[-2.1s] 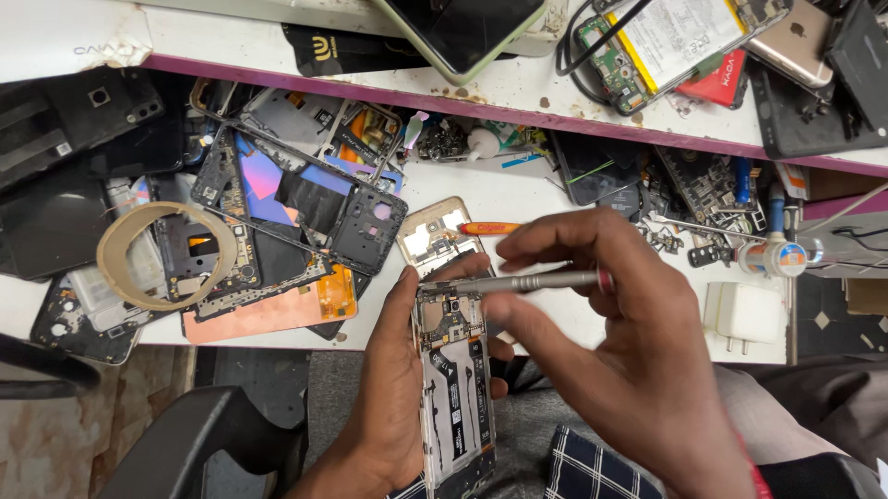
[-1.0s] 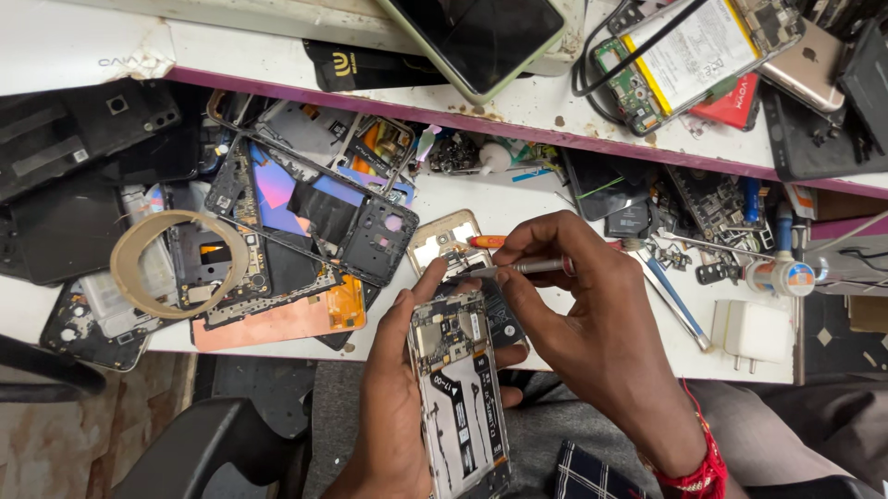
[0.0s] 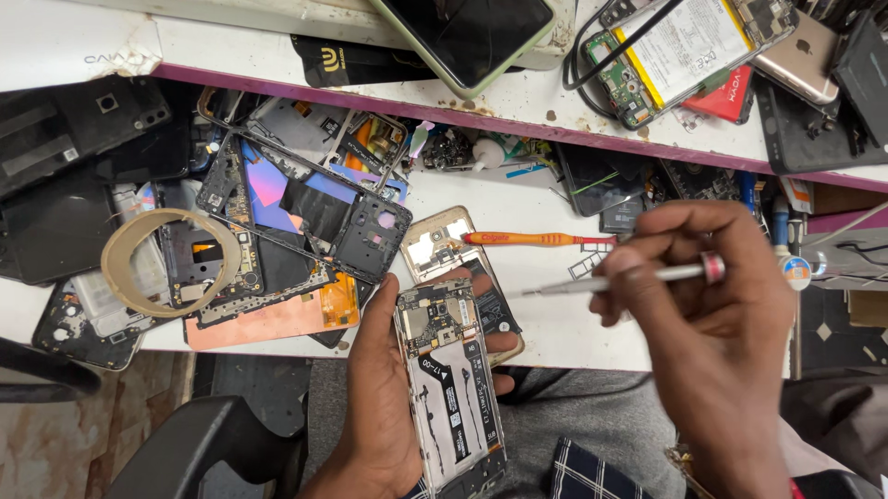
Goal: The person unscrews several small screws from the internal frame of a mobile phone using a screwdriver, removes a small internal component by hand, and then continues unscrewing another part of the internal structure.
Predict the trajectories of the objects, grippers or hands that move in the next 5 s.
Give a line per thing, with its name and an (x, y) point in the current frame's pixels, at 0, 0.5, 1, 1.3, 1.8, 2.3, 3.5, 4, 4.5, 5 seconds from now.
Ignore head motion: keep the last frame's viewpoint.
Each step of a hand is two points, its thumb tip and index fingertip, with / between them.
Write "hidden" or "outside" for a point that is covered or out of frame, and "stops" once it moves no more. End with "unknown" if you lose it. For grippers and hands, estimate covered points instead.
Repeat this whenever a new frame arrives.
opened phone frame with circuit board: (451, 388) (486, 421) (485, 424) (486, 422) (485, 422) (484, 418) (392, 343) (435, 370) (466, 391) (471, 392)
silver screwdriver with red cap: (627, 280) (621, 330) (618, 336) (617, 339) (610, 347) (606, 360) (576, 316) (583, 365) (590, 415) (595, 416)
tiny dark phone component: hidden hidden hidden hidden hidden hidden (504, 296) (547, 309) hidden hidden
left hand: (382, 289)/(462, 276) (438, 295)/(543, 307) (443, 297)/(538, 311) (445, 296)/(544, 315) (440, 296)/(541, 313) (436, 291)/(538, 314) (287, 225)/(409, 208) (338, 232)/(474, 229) (384, 250)/(517, 249) (389, 257)/(522, 254)
right hand: (624, 257)/(648, 228) (553, 349)/(541, 308) (544, 341)/(533, 306) (538, 332)/(530, 304) (532, 333)/(528, 307) (535, 332)/(533, 310) (511, 298)/(509, 278) (566, 310)/(553, 322) (531, 430)/(537, 387) (534, 429)/(532, 381)

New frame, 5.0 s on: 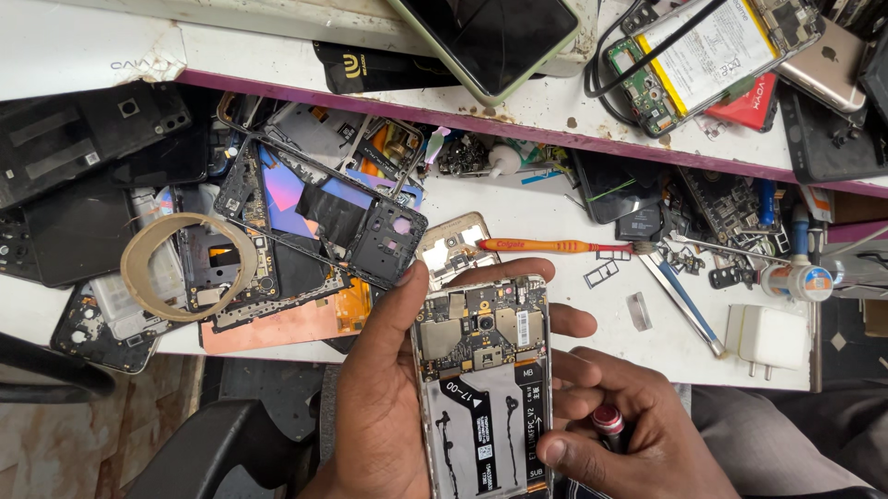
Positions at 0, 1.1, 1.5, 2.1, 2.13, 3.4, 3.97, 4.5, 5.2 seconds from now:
opened phone frame with circuit board: (486, 405) (624, 364) (591, 435) (521, 414) (522, 412) (514, 413) (498, 411) (478, 415) (456, 417)
silver screwdriver with red cap: (609, 430) (759, 361) (637, 295) (643, 329) (644, 330) (635, 383) (604, 361) (585, 320) (551, 322)
left hand: (407, 268)/(541, 267) (414, 274)/(593, 306) (471, 321)/(651, 393) (439, 298)/(578, 338) (438, 298)/(577, 339) (458, 309)/(559, 297) (438, 304)/(529, 290) (422, 305)/(508, 301) (385, 303)/(477, 318)
right hand: (547, 442)/(545, 392) (689, 296)/(706, 250) (588, 392)/(557, 309) (659, 327)/(656, 313) (655, 328)/(652, 312) (624, 389)/(658, 379) (588, 388)/(592, 375) (563, 326)/(573, 289) (539, 332)/(549, 303)

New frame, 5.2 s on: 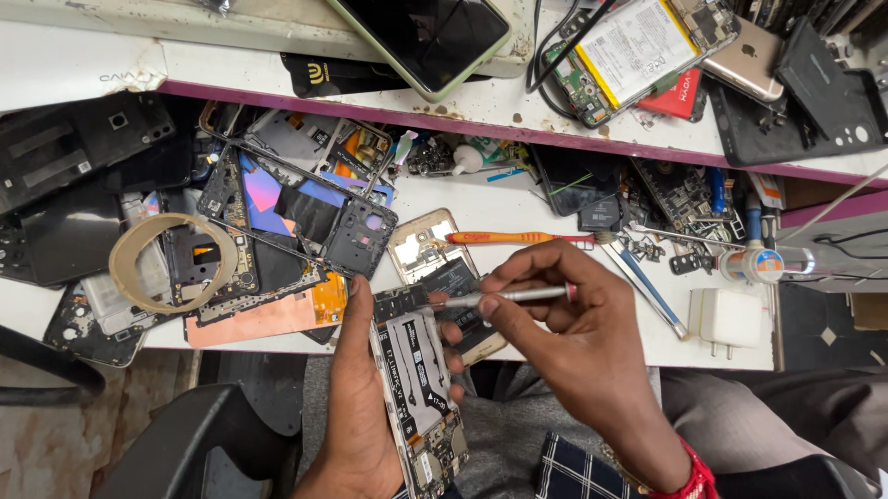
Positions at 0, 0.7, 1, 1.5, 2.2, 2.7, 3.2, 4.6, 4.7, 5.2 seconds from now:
opened phone frame with circuit board: (419, 388) (419, 375) (416, 373) (408, 370) (410, 372) (409, 372) (407, 369) (409, 361) (412, 359) (416, 369)
silver screwdriver with red cap: (502, 297) (497, 278) (540, 278) hidden hidden hidden (561, 385) (600, 364) (613, 352) (586, 341)
black phone battery: (461, 298) (461, 298) (461, 298) (461, 298) (461, 298) (462, 303) (464, 299) (537, 288) stops
left hand: (349, 285)/(439, 299) (345, 280)/(444, 269) (338, 283)/(430, 264) (325, 287)/(417, 271) (329, 291)/(420, 276) (330, 291)/(421, 276) (325, 290)/(418, 271) (328, 268)/(431, 266) (332, 262)/(437, 261) (336, 263)/(446, 271)
right hand: (491, 305)/(500, 280) (484, 288)/(497, 265) (522, 278)/(537, 248) (497, 349)/(516, 305) (479, 348)/(509, 298) (496, 346)/(504, 293) (502, 335)/(503, 322) (614, 298)/(606, 288) (638, 279)/(615, 277) (582, 350)/(579, 325)

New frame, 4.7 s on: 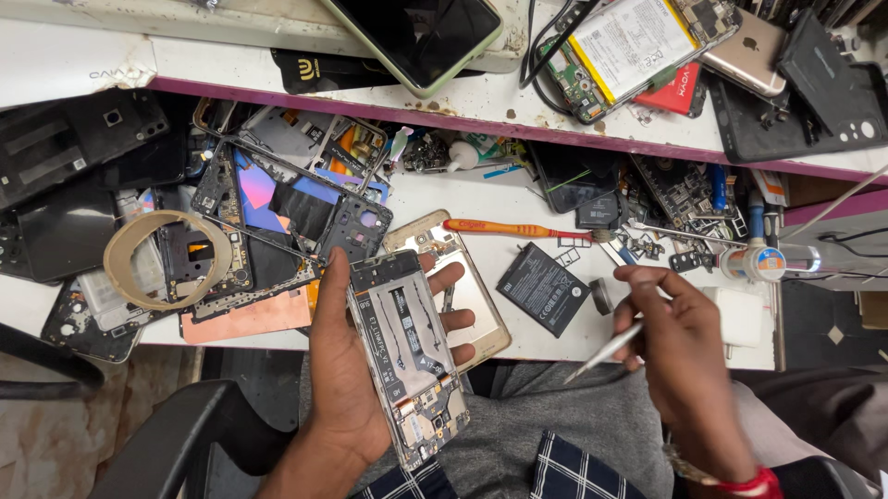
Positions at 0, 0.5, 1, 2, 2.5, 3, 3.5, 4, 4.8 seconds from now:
opened phone frame with circuit board: (408, 355) (412, 365) (431, 377) (441, 386) (440, 385) (429, 384) (424, 384) (428, 387) (435, 389)
silver screwdriver with red cap: (612, 348) (583, 337) (623, 324) (598, 325) (574, 321) (527, 279) (520, 278) (525, 276) (537, 294)
left hand: (327, 258)/(434, 257) (331, 260)/(442, 267) (365, 271)/(482, 282) (381, 277)/(495, 284) (378, 293)/(477, 287) (369, 286)/(460, 287) (364, 279)/(449, 288) (376, 283)/(452, 303) (384, 286)/(461, 294)
right hand: (636, 274)/(613, 272) (579, 345)/(576, 320) (613, 320)/(637, 315) (586, 320)/(614, 311) (556, 306)/(572, 301) (515, 294)/(522, 269) (518, 301)/(526, 279) (511, 274)/(525, 255) (520, 297)/(532, 280)

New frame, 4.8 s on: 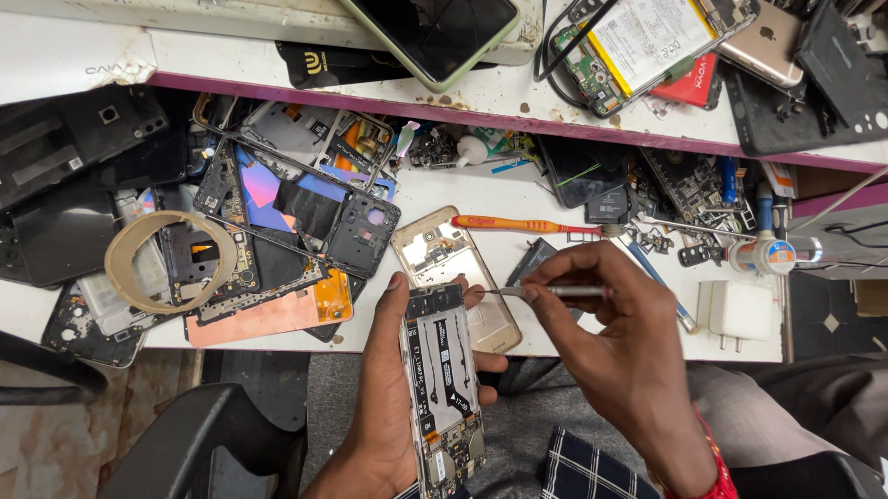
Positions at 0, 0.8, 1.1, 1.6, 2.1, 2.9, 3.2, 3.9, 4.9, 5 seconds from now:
opened phone frame with circuit board: (444, 388) (459, 394) (462, 396) (461, 400) (462, 397) (456, 396) (456, 396) (453, 390) (464, 391) (466, 390)
silver screwdriver with red cap: (548, 291) (575, 313) (567, 315) (555, 314) (540, 294) (543, 295) (557, 296) (545, 301) (555, 343) (555, 322)
left hand: (390, 284)/(468, 290) (401, 290)/(502, 292) (409, 294)/(505, 296) (410, 297)/(491, 283) (409, 290)/(496, 283) (405, 294)/(492, 297) (405, 294)/(489, 293) (392, 289)/(478, 279) (402, 287)/(500, 285) (407, 279)/(510, 282)
right hand: (531, 294)/(543, 277) (560, 310)/(580, 289) (549, 312)/(568, 291) (528, 308)/(549, 293) (525, 323)/(541, 276) (531, 300)/(541, 270) (537, 302)/(556, 273) (534, 308)/(545, 279) (568, 327)/(574, 310) (566, 309)/(568, 298)

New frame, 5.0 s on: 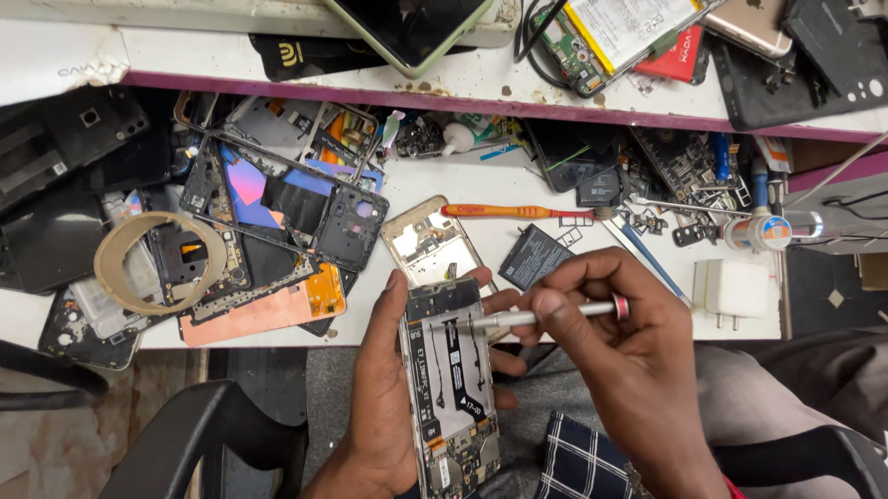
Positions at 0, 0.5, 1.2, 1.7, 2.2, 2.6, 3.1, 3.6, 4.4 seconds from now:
silver screwdriver with red cap: (534, 315) (534, 322) (523, 302) (511, 299) (520, 306) (544, 300) (528, 312) stops
left hand: (387, 278)/(491, 277) (391, 287)/(485, 285) (389, 283)/(480, 291) (379, 285)/(474, 291) (384, 281)/(477, 292) (379, 281)/(469, 289) (381, 288)/(482, 293) stops
right hand: (544, 302)/(547, 290) (543, 310)/(552, 295) (511, 309)/(523, 264) (510, 314)/(523, 280) (504, 317)/(524, 274) (533, 304)/(559, 265) (512, 318)/(533, 281) stops

